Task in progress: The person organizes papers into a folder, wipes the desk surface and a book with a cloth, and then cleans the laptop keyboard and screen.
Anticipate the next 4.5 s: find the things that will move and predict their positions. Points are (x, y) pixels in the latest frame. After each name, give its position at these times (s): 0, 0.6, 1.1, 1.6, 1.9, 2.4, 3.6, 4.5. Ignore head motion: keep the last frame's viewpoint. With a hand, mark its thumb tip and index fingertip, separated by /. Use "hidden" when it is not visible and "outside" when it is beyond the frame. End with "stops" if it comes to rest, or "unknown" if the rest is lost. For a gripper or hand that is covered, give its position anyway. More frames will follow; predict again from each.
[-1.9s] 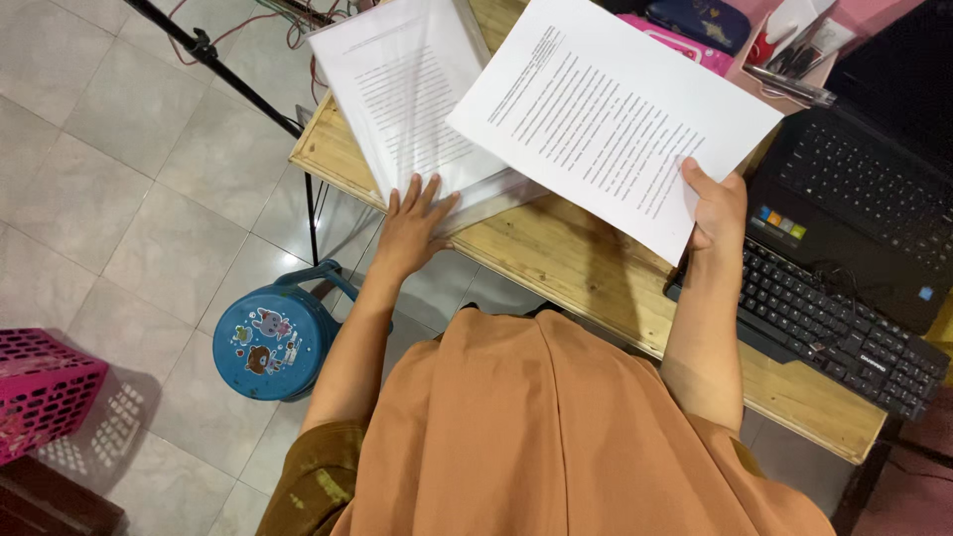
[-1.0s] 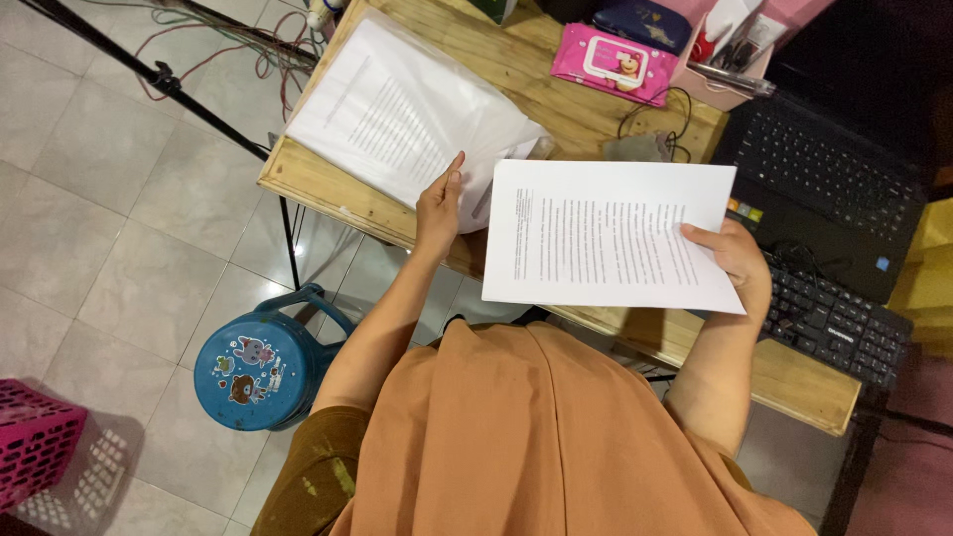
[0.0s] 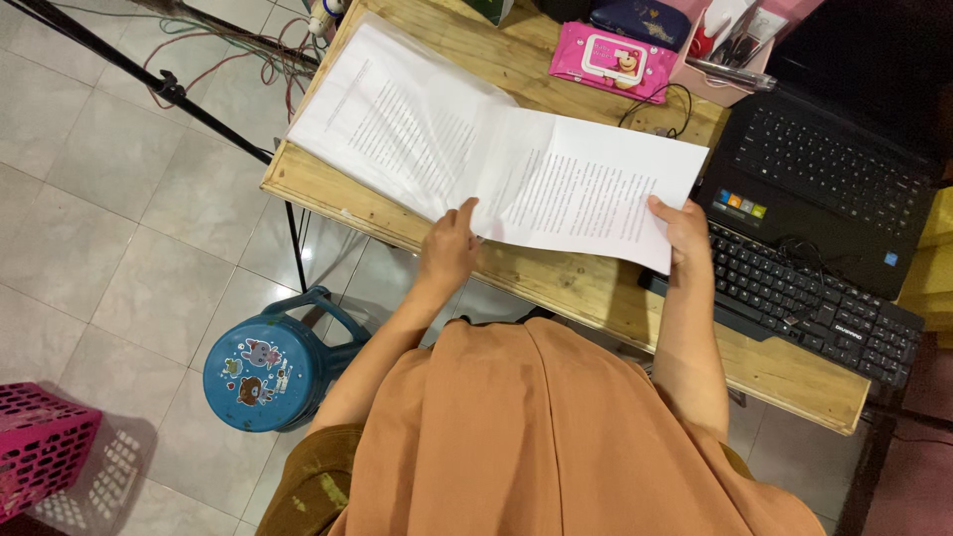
printed paper sheet: (584, 188) (476, 174) (433, 132) hidden hidden hidden hidden hidden
clear plastic folder of papers: (405, 127) (420, 132) (414, 117) (409, 115) (411, 115) (413, 113) (424, 135) (444, 140)
left hand: (469, 237)/(474, 198) (491, 245)/(501, 208) (491, 239)/(497, 201) (490, 236)/(502, 202) (489, 237)/(500, 207) (488, 238)/(498, 211) (429, 205)/(389, 185) (357, 112)/(332, 99)
right hand: (649, 197)/(648, 191) (536, 204)/(539, 189) (493, 184)/(488, 169) (475, 170)/(467, 153) (477, 171)/(476, 154) (507, 150)/(516, 125) (541, 151)/(535, 131) (490, 85)/(498, 58)

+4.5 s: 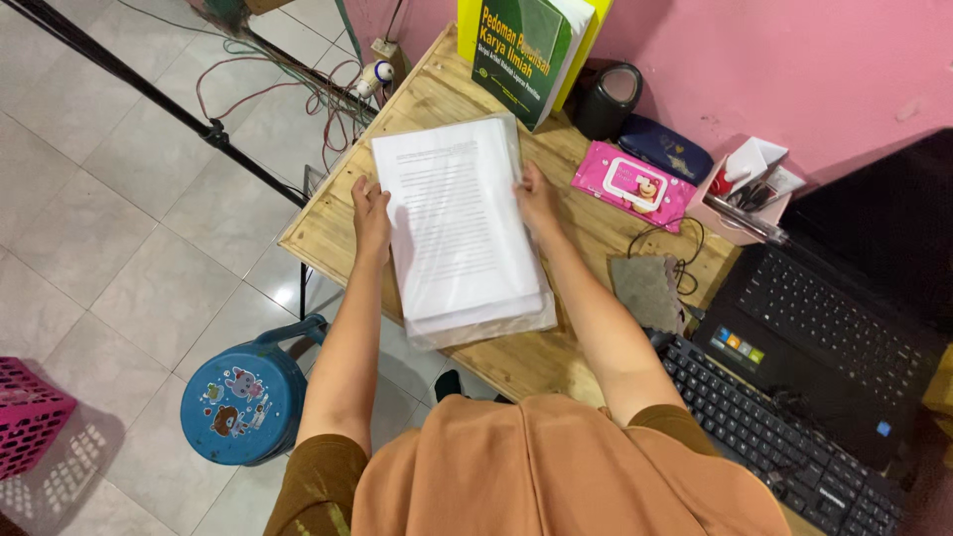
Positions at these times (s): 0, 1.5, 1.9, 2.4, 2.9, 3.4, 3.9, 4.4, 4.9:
clear plastic folder of papers: (462, 228) (488, 255) (530, 301) (555, 230) (513, 217) (457, 284) (431, 262) (410, 248) (352, 239)
grey cloth: (646, 290) (646, 290) (646, 290) (646, 290) (646, 290) (646, 290) (643, 279) (543, 212) (437, 120)
left hand: (384, 192)/(364, 174) (461, 298)/(465, 234) (530, 273)/(517, 257) (477, 267)/(466, 238) (455, 269)/(452, 252) (429, 294)/(412, 261) (401, 281)/(383, 249) (382, 265)/(362, 235) (322, 255)/(307, 237)
right hand: (515, 185)/(528, 162) (562, 288)/(569, 268) (649, 308)/(647, 289) (596, 272)/(612, 252) (580, 276)/(597, 250) (540, 282)/(566, 247) (630, 297)/(651, 282) (521, 239)/(539, 213) (412, 136)/(424, 105)

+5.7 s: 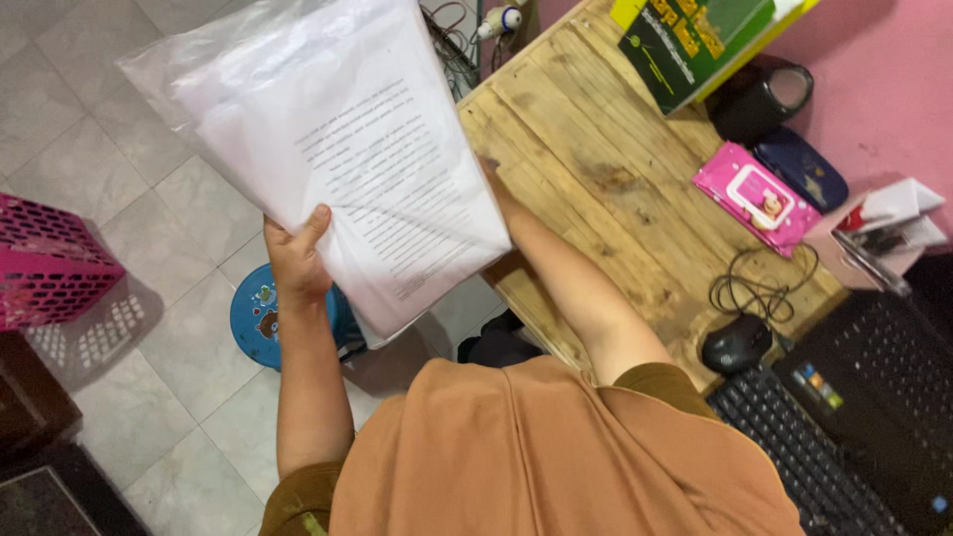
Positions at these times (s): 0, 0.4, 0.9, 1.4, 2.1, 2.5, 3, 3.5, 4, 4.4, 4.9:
clear plastic folder of papers: (343, 156) (411, 183) (489, 161) (524, 183) (521, 188) (539, 206) (586, 269) (572, 231) (558, 197) (557, 149) (561, 118)
grey cloth: (621, 132) (647, 172) (676, 234) (707, 298) (672, 450) outside outside (672, 374) (654, 265) (666, 201) (704, 125)
left hand: (328, 208)/(298, 173) (391, 222)/(370, 183) (452, 196)/(433, 163) (500, 209)/(490, 194) (498, 223)/(501, 214) (515, 240)/(518, 231) (556, 328)/(557, 308) (485, 286)/(456, 258) (499, 274)/(494, 258) (519, 238)/(504, 223) (517, 202)/(500, 190)
right hand: (472, 169)/(470, 137) (636, 183)/(651, 155) (581, 276)/(566, 251) (636, 291)/(662, 263) (613, 414)/(604, 398) outside/(787, 533) outside (617, 344)/(634, 323) (611, 254)/(625, 226) (626, 209)/(627, 174) (671, 163)/(681, 139)

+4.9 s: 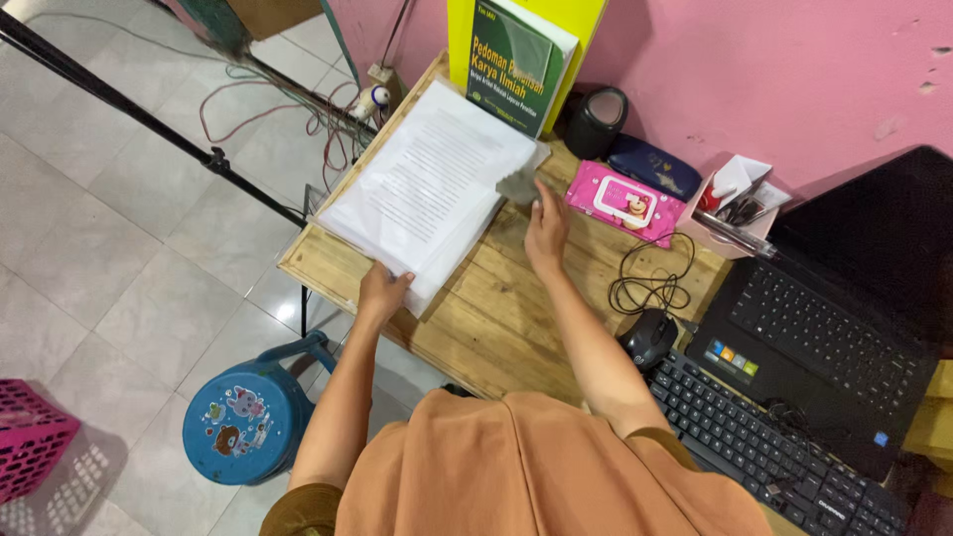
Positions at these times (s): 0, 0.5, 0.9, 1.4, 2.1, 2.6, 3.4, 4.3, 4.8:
grey cloth: (521, 183) (411, 204) (409, 124) (431, 115) (494, 165) (366, 204) (505, 203) (477, 252) (519, 301)
left hand: (411, 274)/(396, 265) (397, 258)/(365, 221) (393, 255)/(360, 219) (392, 259)/(359, 223) (393, 261)/(340, 223) (356, 251)/(316, 227) (388, 267)/(354, 221) (387, 258)/(350, 214) (392, 254)/(361, 213)
right hand: (536, 207)/(538, 185) (411, 241)/(397, 219) (410, 154)/(413, 125) (410, 140)/(419, 113) (467, 188)/(481, 161) (346, 240)/(341, 205) (494, 219)/(505, 196) (453, 290)/(455, 261) (504, 331)/(508, 305)

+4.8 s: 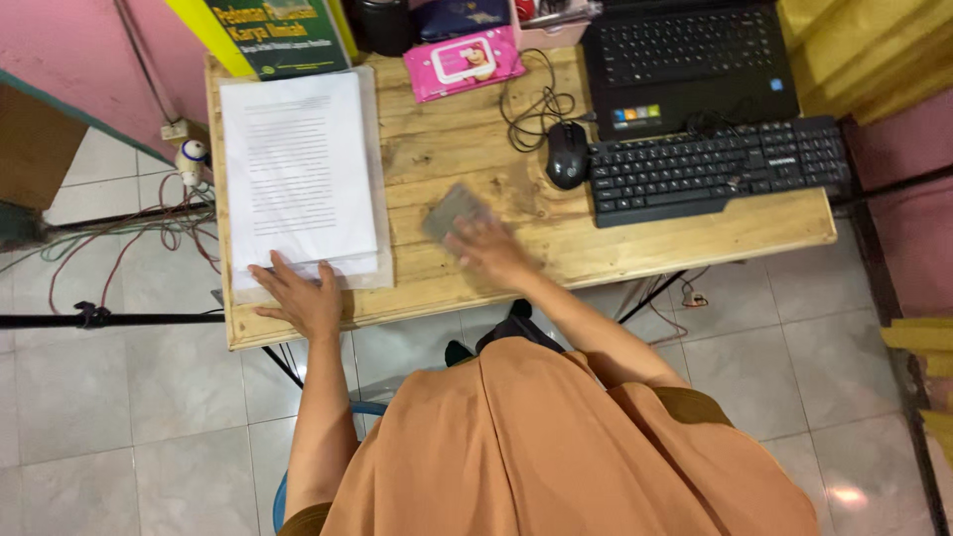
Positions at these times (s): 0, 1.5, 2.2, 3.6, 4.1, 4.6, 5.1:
grey cloth: (457, 217) (772, 219) (555, 214) (382, 90) (463, 67) (424, 106) (444, 157)
left hand: (326, 266)/(271, 254) (531, 314)/(506, 278) (510, 295)/(499, 283) (409, 239)/(386, 211) stops
right hand: (467, 250)/(452, 228) (735, 246)/(740, 222) (561, 240)/(543, 218) (384, 132)/(379, 104) (482, 90)/(467, 68) (445, 137)/(424, 118) (469, 169)/(451, 158)

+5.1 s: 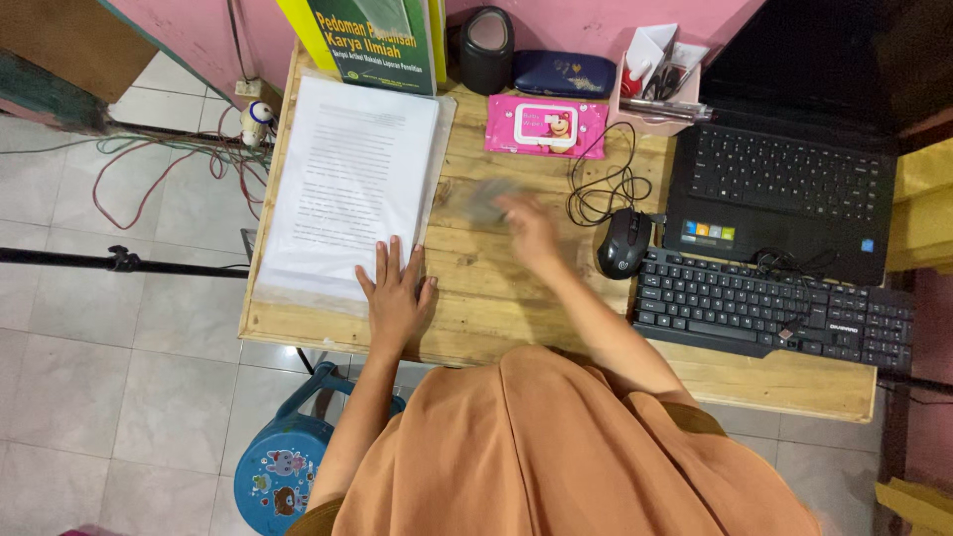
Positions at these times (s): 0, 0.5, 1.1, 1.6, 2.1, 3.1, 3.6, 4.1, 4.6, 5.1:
grey cloth: (490, 203) (459, 189) (431, 292) (365, 340) (260, 291) (475, 298) (694, 331) (823, 342) (834, 362) (568, 330)
left hand: (432, 281)/(419, 247) (431, 284)/(416, 247) (409, 282)/(393, 250) (306, 325)/(291, 305) (257, 387)/(239, 369) (466, 323)/(451, 290) (578, 356)/(571, 318) (588, 363)/(576, 324) (580, 358)/(570, 319) (558, 362)/(551, 322)
right hand: (511, 221)/(497, 205) (461, 225)/(455, 196) (463, 301)/(436, 292) (397, 368)/(374, 368) (283, 336)/(266, 304) (486, 346)/(472, 322) (683, 365)/(681, 346) (791, 353)/(801, 333) (799, 373)/(816, 356) (568, 366)/(560, 346)

